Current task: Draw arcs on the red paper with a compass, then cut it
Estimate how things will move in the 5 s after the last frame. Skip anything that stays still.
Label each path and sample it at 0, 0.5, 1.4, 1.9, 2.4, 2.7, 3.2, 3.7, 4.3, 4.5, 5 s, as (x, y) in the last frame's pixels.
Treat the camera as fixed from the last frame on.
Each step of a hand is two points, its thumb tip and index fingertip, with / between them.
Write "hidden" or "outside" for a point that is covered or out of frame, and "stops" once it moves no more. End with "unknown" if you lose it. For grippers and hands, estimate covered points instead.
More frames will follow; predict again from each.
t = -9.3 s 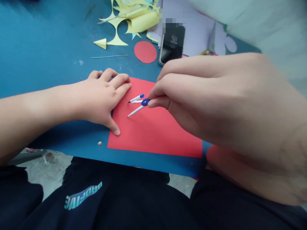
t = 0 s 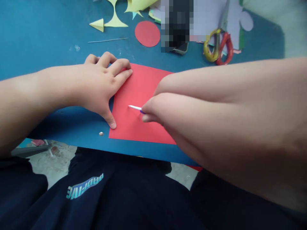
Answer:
white and blue drawing compass: hidden (130, 92) (142, 93) (159, 61) (170, 53) (171, 55) stops
left hand: (115, 123)/(127, 73) (118, 128)/(135, 74) (122, 120)/(130, 69) (112, 112)/(126, 69) (113, 121)/(124, 72) (113, 119)/(124, 72) (112, 118)/(124, 73) (113, 118)/(125, 72) (115, 119)/(126, 71) (114, 117)/(125, 71) (113, 115)/(124, 71)

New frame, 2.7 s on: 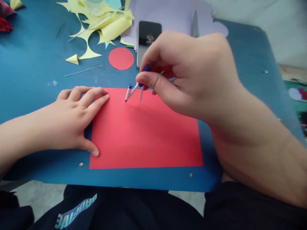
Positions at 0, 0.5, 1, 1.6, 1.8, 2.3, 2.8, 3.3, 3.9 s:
white and blue drawing compass: (137, 86) (136, 86) (138, 86) (138, 87) (138, 87) (138, 87) (137, 88) (142, 86) (146, 82)
right hand: (139, 74)/(140, 74) (140, 74)/(137, 74) (141, 78)/(141, 73) (141, 78)/(139, 74) (140, 80)/(139, 75) (137, 81)/(136, 72) (136, 68)/(130, 74) (144, 72)/(145, 66) (144, 66)/(145, 61)

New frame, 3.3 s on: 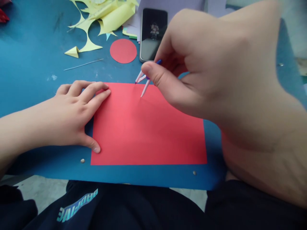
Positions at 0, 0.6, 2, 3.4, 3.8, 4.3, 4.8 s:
white and blue drawing compass: (145, 79) (149, 76) (143, 82) (151, 89) (153, 89) (146, 98) (144, 76)
right hand: (148, 63)/(149, 58) (148, 56)/(148, 52) (143, 74)/(145, 71) (161, 65)/(158, 72) (169, 50)/(149, 77) (157, 60)/(147, 85) (148, 51)/(162, 55)

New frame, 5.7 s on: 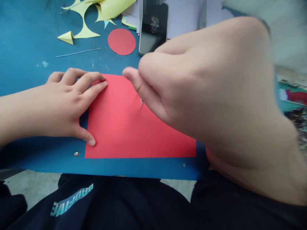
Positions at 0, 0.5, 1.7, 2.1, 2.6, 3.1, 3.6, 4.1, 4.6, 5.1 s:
white and blue drawing compass: (142, 102) (151, 89) (146, 65) (139, 73) (145, 81) (151, 88) (137, 84) (146, 89) (155, 95) (138, 80)
right hand: (147, 76)/(164, 85) (152, 57)/(161, 68) (134, 37)/(133, 37) (128, 55)/(126, 51) unknown

